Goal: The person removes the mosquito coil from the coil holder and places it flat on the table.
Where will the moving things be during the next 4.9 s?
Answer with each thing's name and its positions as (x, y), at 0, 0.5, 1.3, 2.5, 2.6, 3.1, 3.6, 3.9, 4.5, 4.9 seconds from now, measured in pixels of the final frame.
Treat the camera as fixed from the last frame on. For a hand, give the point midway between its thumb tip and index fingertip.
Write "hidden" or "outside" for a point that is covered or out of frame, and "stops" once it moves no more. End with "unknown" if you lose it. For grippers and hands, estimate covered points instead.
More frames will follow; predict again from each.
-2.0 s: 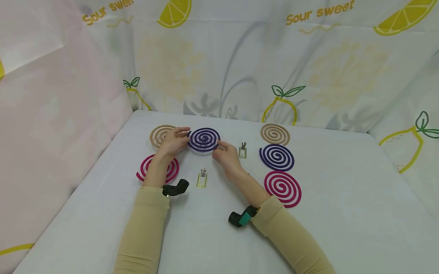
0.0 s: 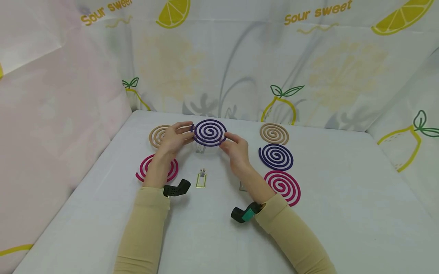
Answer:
purple mosquito coil: (209, 132) (214, 130) (241, 128) (274, 129) (277, 128) (288, 130) (290, 133) (294, 135) (304, 138) (307, 139)
left hand: (188, 128) (193, 126) (221, 126) (252, 128) (254, 128) (266, 130) (269, 134) (273, 137) (286, 138) (290, 142)
right hand: (219, 139) (224, 134) (251, 131) (285, 130) (288, 129) (297, 129) (303, 134) (308, 135) (317, 139) (319, 139)

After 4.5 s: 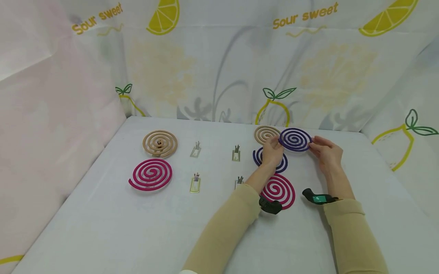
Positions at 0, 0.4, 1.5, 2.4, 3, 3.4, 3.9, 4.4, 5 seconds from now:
left hand: (279, 140) (283, 144) (288, 145) (274, 145) (229, 147) (197, 149) (166, 145) (144, 150) (135, 162)
right hand: (311, 140) (312, 141) (314, 141) (303, 126) (269, 128) (249, 136) (208, 143) (183, 149) (164, 167)

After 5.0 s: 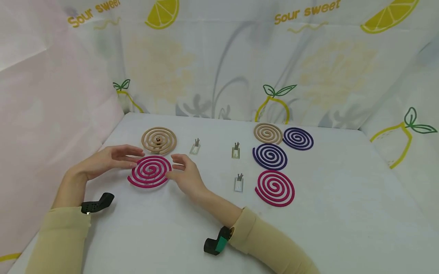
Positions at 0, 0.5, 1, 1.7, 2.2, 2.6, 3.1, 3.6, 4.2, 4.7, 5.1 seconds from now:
pink mosquito coil: (150, 171) (151, 172) (151, 172) (150, 171) (150, 171) (150, 169) (154, 165) (160, 160) (165, 156) (173, 154) (180, 149)
left hand: (134, 159) (135, 162) (135, 162) (135, 162) (136, 161) (136, 160) (137, 155) (142, 151) (147, 148) (155, 146) (162, 144)
right hand: (164, 164) (162, 172) (160, 175) (160, 174) (160, 173) (160, 171) (166, 165) (173, 159) (179, 154) (186, 150) (194, 143)

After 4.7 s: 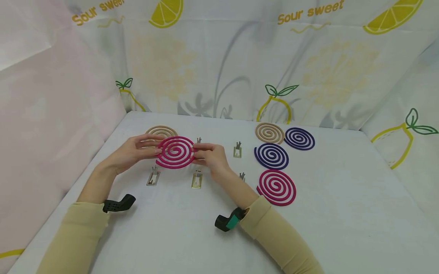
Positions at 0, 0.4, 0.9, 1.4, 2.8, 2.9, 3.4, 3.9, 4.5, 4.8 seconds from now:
pink mosquito coil: (176, 152) (183, 148) (201, 154) (219, 157) (258, 154) (260, 153) (271, 151) (283, 149) (296, 147) (301, 151)
left hand: (158, 145) (164, 142) (181, 148) (200, 152) (240, 148) (242, 147) (251, 145) (264, 142) (278, 142) (282, 147)
right hand: (189, 148) (196, 142) (215, 150) (233, 154) (271, 150) (273, 149) (283, 146) (296, 143) (310, 143) (314, 144)

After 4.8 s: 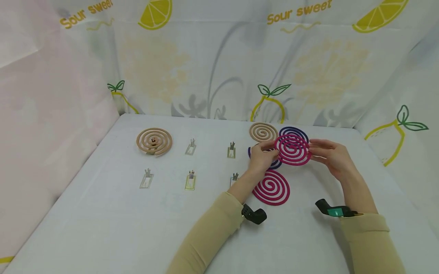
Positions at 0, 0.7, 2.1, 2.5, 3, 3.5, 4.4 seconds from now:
pink mosquito coil: (293, 150) (295, 156) (301, 163) stops
left hand: (275, 146) (275, 153) (287, 162) (288, 163) (289, 163) (291, 162) (258, 148)
right hand: (306, 143) (309, 149) (318, 153) (316, 152) (315, 151) (315, 148) (303, 136)

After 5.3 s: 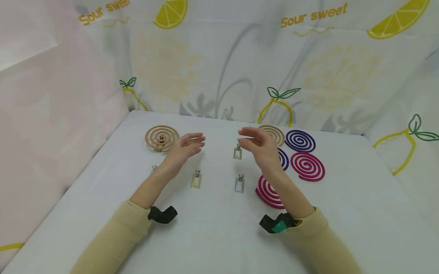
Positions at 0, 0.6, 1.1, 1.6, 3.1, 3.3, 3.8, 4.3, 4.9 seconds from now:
tan mosquito coil: (162, 138) (162, 138) (162, 138) (162, 138) (163, 136) (164, 136) (170, 136) (175, 137) (188, 139)
left hand: (196, 139) (155, 122) (139, 130) (141, 134) (143, 133) (144, 132) (150, 132) (155, 131) (169, 132)
right hand: (237, 135) (197, 129) (185, 132) (178, 135) (174, 139) (175, 138) (182, 136) (187, 136) (201, 138)

